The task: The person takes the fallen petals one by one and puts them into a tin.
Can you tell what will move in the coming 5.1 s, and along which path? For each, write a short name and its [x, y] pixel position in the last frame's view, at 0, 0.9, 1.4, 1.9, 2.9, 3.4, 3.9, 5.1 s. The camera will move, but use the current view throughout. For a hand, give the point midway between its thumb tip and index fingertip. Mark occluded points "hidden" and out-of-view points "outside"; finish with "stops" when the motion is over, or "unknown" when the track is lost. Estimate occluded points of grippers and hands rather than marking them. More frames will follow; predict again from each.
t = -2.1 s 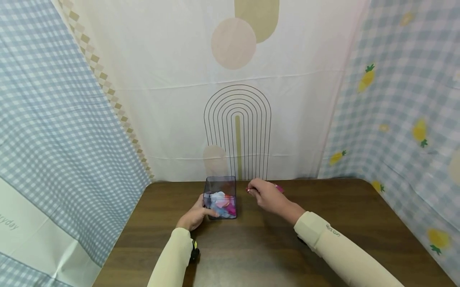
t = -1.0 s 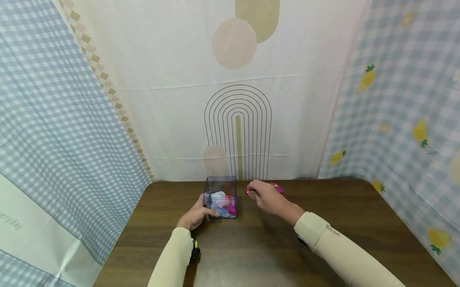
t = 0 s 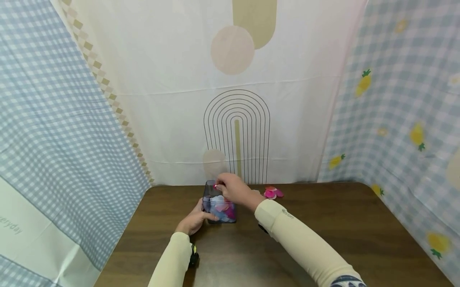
magenta petal: [217, 187] [216, 192] [215, 193] [216, 194] [217, 196] [218, 201] stops
right hand: [219, 187] [217, 192] [217, 192] [217, 193] [216, 193] [216, 192] [216, 192] [279, 188]

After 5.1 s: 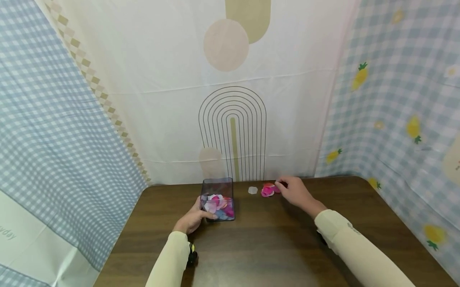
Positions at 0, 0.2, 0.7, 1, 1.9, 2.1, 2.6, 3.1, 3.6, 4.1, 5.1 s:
white petal: [252, 190] [252, 190] [252, 190] [252, 190] [250, 191] [250, 192] [250, 192] [251, 191] [250, 194] [252, 198] [219, 184]
right hand: [276, 185] [281, 186] [277, 191] [265, 191] [254, 194] [253, 194] [253, 194] [255, 193] [251, 194] [252, 198] [219, 185]

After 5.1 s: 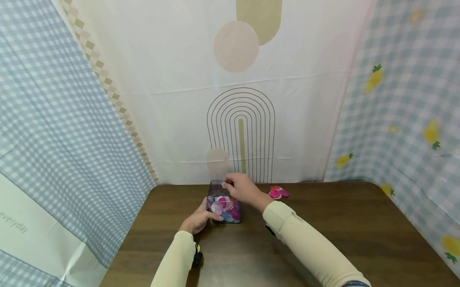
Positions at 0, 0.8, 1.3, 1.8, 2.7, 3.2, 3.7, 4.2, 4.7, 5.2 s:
white petal: [225, 185] [221, 191] [220, 193] [220, 196] hidden hidden hidden hidden hidden hidden
right hand: [225, 186] [221, 192] [220, 193] [220, 193] [231, 179] [281, 184] [288, 188] [280, 189] stops

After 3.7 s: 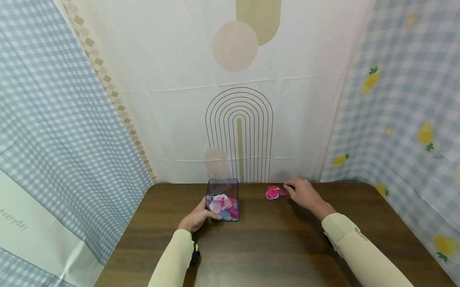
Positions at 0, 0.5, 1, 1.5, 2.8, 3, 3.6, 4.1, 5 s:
orange-red petal: [272, 187] [272, 187] [272, 188] [272, 188] [270, 184] [264, 189] [255, 192] [233, 184] [220, 189]
right hand: [285, 188] [277, 189] [275, 192] [275, 191] [270, 184] [264, 189] [255, 193] [234, 185] [220, 189]

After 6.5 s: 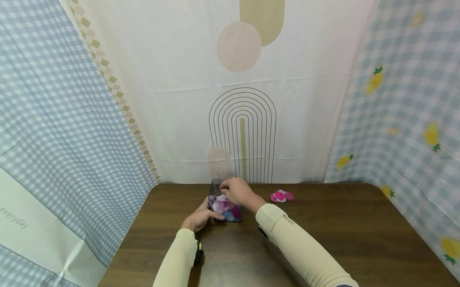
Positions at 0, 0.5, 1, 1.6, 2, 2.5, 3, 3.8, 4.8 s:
right hand: [222, 189] [222, 188] [235, 182] [291, 182] [293, 186] [281, 195] [279, 196] [280, 192] [278, 189]

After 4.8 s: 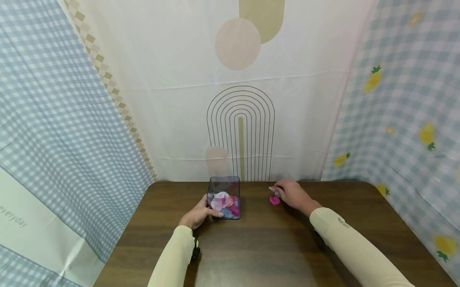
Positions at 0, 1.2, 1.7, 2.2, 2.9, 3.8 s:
pale pink petal: [274, 190] [253, 185] [226, 183] [224, 188] [223, 193] [223, 195]
right hand: [276, 189] [255, 185] [228, 181] [226, 186] [224, 189] [223, 189]

